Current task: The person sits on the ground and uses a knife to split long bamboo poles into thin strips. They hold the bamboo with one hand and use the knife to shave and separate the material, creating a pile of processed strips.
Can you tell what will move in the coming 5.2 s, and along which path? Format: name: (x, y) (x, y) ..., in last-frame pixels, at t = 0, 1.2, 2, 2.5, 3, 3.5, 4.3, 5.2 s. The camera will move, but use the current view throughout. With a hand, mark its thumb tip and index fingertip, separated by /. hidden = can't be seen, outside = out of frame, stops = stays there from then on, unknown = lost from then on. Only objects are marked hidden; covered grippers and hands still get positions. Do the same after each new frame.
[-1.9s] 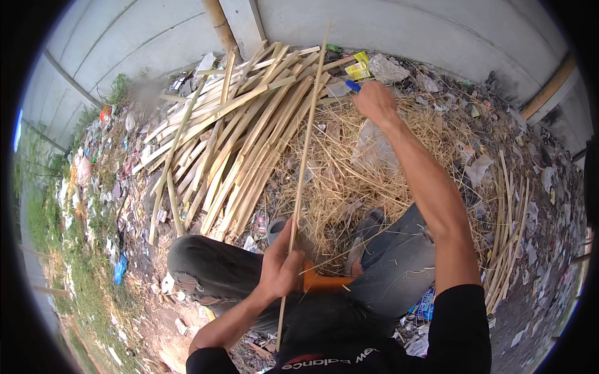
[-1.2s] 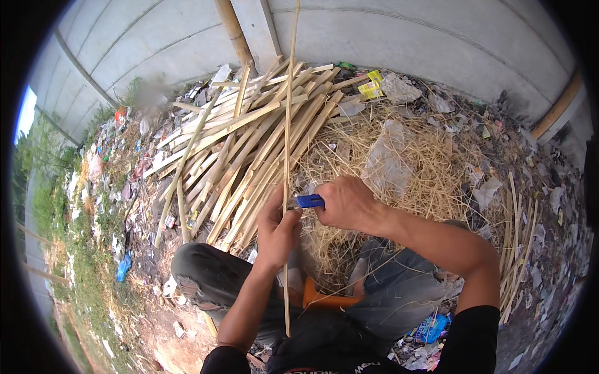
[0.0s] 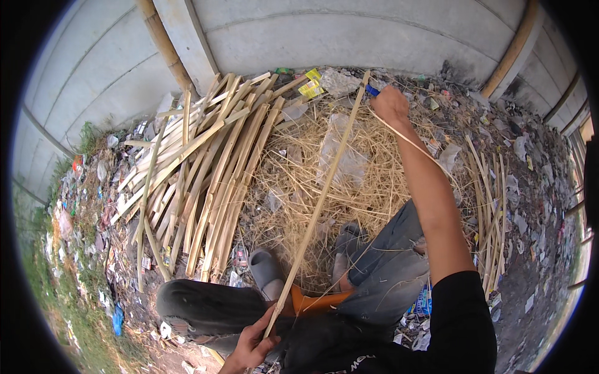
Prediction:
long split bamboo slat: (318, 210) (277, 230) (279, 235) (282, 243) (290, 246) (247, 213) (268, 95) (301, 73)
blue utility knife: (373, 91) (311, 114) (305, 153) (333, 105) (323, 141) (373, 123) hidden hidden
thin curved bamboo shaving: (414, 145) (371, 165) (361, 81) hidden hidden hidden hidden hidden
left hand: (276, 340)/(272, 306) (298, 255)/(267, 217) (289, 216)/(271, 194) (296, 223)/(279, 200) (324, 268)/(313, 241) (209, 244)/(214, 213) (316, 121)/(318, 124) (334, 123)/(326, 128)
right hand: (374, 103)/(382, 102) (307, 125)/(316, 125) (294, 155)/(287, 138) (313, 105)/(317, 118) (297, 135)/(308, 144) (351, 98)/(350, 116) (449, 284)/(461, 286) (449, 281)/(444, 287)

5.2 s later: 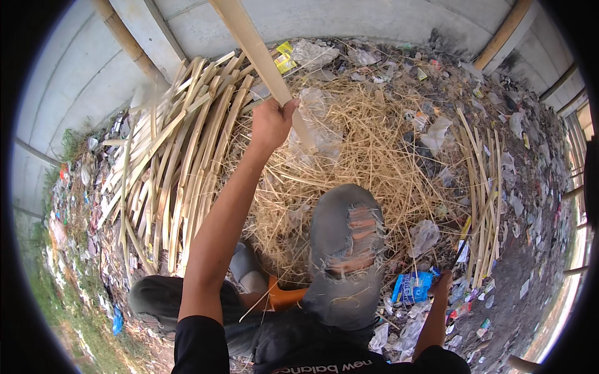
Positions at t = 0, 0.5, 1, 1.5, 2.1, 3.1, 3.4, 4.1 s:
long split bamboo slat: (255, 51) (284, 71) (276, 63) (229, 41) (198, 55) (254, 36) (271, 39) (242, 35)
long steel machete: (455, 257) (434, 146) (379, 144) (348, 180) (354, 155) (377, 142) (356, 118) (376, 143)
left hand: (297, 102)/(289, 109) (306, 96)/(298, 104) (305, 99)/(299, 108) (281, 79)/(277, 75) (195, 57)/(236, 66) (269, 32)/(280, 61) (288, 35)/(294, 58) (271, 40)/(281, 63)
right hand: (446, 268)/(440, 274) (415, 195)/(389, 209) (377, 187)/(361, 210) (354, 207)/(349, 228) (359, 203)/(346, 222) (355, 194)/(343, 212) (368, 165)/(355, 192) (355, 196)/(343, 210)

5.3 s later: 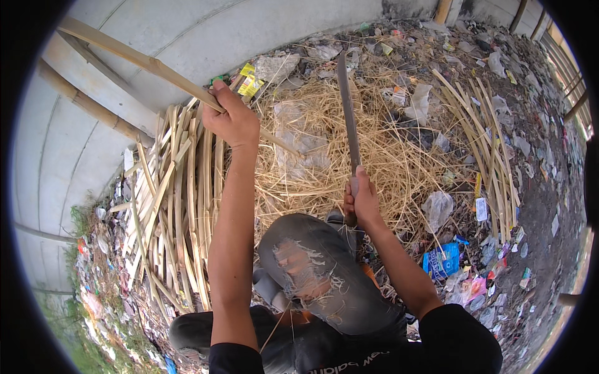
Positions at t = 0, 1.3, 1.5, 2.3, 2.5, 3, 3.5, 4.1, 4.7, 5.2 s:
long split bamboo slat: (187, 86) (191, 75) (187, 80) (148, 86) (137, 129) (148, 219) (155, 222) (197, 207) (353, 252) (357, 230)
long steel machete: (351, 136) (318, 173) (353, 127) (327, 187) (337, 183) (450, 189) (508, 177) (497, 188) (476, 208) (476, 208)
left hand: (218, 85)/(235, 101) (230, 80)/(243, 97) (223, 82)/(237, 99) (209, 92)/(222, 109) (182, 118)/(199, 134) (97, 238)/(116, 239) (95, 276)/(112, 281) (128, 300)/(138, 288) outside (325, 333)/(318, 319)
right hand: (363, 169)/(351, 195) (336, 199)/(338, 218) (348, 197)/(339, 213) (342, 212)/(344, 224) (355, 213)/(356, 232) (455, 215)/(448, 230) (515, 213)/(502, 226) (417, 193)/(401, 177) (361, 205)/(352, 204) (383, 171)/(369, 177)

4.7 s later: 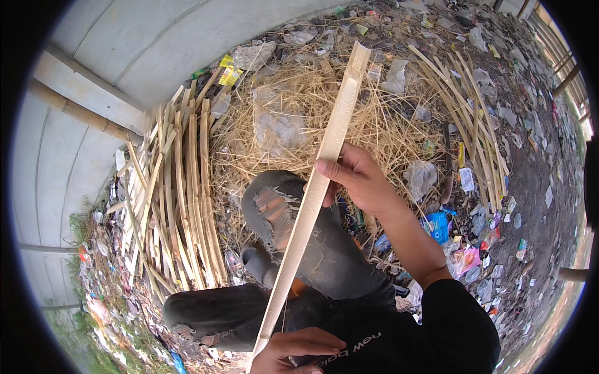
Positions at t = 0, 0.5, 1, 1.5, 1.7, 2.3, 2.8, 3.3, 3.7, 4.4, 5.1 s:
long split bamboo slat: (312, 204) (324, 190) (289, 165) (200, 182) (190, 182) (146, 207) (121, 255) (157, 265) (165, 254) (186, 247) (129, 271)
blue utility knife: hidden hidden hidden hidden hidden (299, 76) (223, 151) (252, 142) (200, 127) (191, 134) (214, 144)
left hand: (325, 373)/(338, 344) (308, 301)/(302, 288) (263, 301)/(264, 298) (224, 249)/(217, 231) (216, 241)/(209, 222) (153, 218)/(162, 209) (136, 233)/(131, 233) (154, 265)/(153, 259) (163, 260)/(166, 252) (194, 251)/(201, 233) (111, 322)/(106, 305)
right hand: (319, 162)/(313, 164) (334, 127)/(325, 135) (359, 105)/(345, 119) (350, 214)/(355, 214) (355, 207)/(359, 206) (292, 98)/(310, 91) (230, 151)/(236, 144) (266, 141)/(273, 133) (185, 144)/(204, 148) (169, 141)/(179, 152) (198, 162)/(218, 160)

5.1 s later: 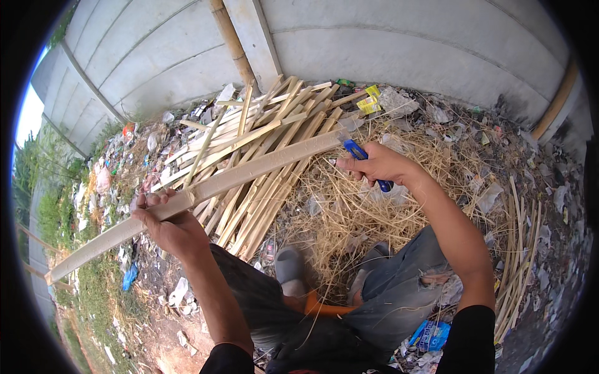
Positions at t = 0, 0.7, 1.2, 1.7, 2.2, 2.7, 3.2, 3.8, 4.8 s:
long split bamboo slat: (198, 192) (206, 123) (288, 133) (269, 146) (272, 149) (235, 129) (258, 145) (255, 149) (239, 135)
blue utility knife: (362, 159) (347, 141) (332, 137) (345, 147) (296, 185) (304, 262) (282, 174) (283, 193) (286, 204)
left hand: (133, 214)/(143, 196) (179, 95)/(213, 106) (315, 155)/(293, 157) (257, 113)/(284, 117) (266, 107)/(282, 118) (214, 71)/(233, 79) (246, 92)/(261, 102) (247, 95)/(260, 105) (219, 81)/(235, 87)
right hand: (340, 161)/(353, 172) (341, 137)/(329, 134) (325, 128)/(319, 134) (331, 135)/(331, 146) (294, 189)/(306, 186) (302, 255)/(312, 249) (279, 178)/(293, 176) (280, 203)/(295, 201) (284, 210)/(296, 204)

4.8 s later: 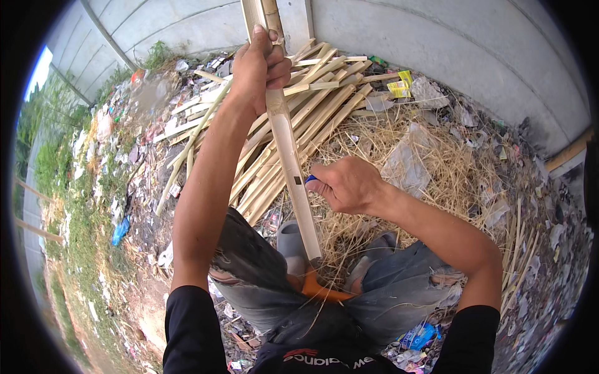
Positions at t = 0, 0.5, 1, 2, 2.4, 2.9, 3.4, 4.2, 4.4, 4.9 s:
long split bamboo slat: (272, 92) (262, 100) (201, 99) (260, 92) (176, 78) (350, 81) (382, 86) (391, 77) (388, 85) (389, 77)
blue utility knife: (312, 180) (309, 196) (343, 226) (371, 157) (471, 130) (367, 150) (386, 145) (390, 148) (388, 151) (386, 154)
short bamboo sliver: hidden (277, 168) (225, 112) (329, 163) (438, 130) hidden hidden hidden hidden hidden
left hand: (260, 26)/(278, 37) (255, 33)/(267, 40) (151, 48)/(157, 48) (247, 41)/(246, 36) (181, 60)/(184, 54) (336, 55)/(279, 7) unknown
right hand: (310, 187)/(323, 182) (306, 203)/(326, 201) (340, 244)/(353, 238) (347, 160)/(352, 160) (441, 119)/(444, 118) (337, 166)/(356, 165) (354, 144)/(357, 146) (358, 148)/(361, 152) stops

